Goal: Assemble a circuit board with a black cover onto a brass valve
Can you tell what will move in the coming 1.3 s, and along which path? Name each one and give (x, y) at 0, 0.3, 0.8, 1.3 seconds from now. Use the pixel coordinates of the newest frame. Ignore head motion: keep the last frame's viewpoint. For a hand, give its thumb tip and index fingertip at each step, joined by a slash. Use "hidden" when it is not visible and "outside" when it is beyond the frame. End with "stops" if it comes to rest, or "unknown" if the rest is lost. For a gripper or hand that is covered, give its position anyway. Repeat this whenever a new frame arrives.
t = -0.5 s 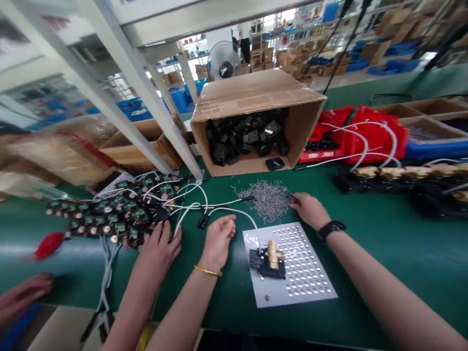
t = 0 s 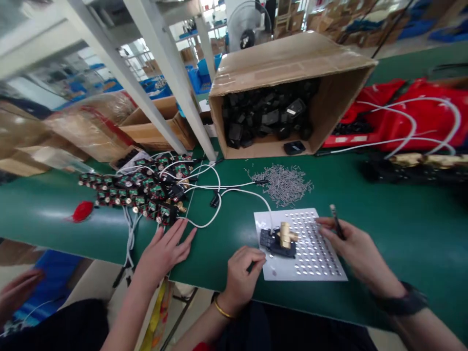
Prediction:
small black pen-like tool: (337, 222) (342, 266) (313, 271) hidden
left hand: (238, 254)/(239, 246) (270, 258)/(275, 260) (272, 253)/(274, 255) (269, 249)/(262, 249)
right hand: (320, 237)/(318, 233) (315, 262)/(313, 261) (305, 261)/(302, 266) (313, 268)/(298, 259)

